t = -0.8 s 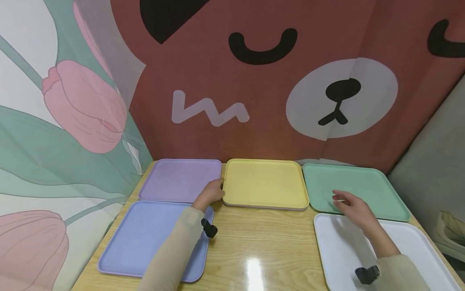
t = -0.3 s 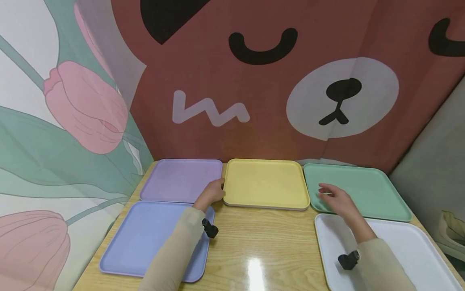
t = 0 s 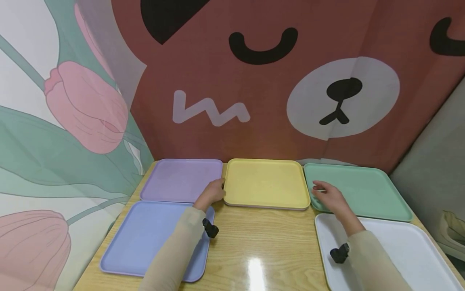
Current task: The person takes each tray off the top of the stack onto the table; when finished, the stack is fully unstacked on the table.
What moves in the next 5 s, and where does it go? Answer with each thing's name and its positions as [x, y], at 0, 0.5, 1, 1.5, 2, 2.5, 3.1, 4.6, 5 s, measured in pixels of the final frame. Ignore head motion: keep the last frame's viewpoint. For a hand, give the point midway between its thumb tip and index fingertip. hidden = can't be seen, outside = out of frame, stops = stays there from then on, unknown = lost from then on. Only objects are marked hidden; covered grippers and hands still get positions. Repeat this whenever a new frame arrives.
yellow plastic tray: [266, 184] [266, 184] [266, 183] [266, 183] [266, 180] [270, 181] [283, 194] [287, 247] [280, 251]
right hand: [315, 187] [309, 186] [308, 187] [309, 186] [309, 178] [313, 178] [329, 192] [344, 245] [332, 250]

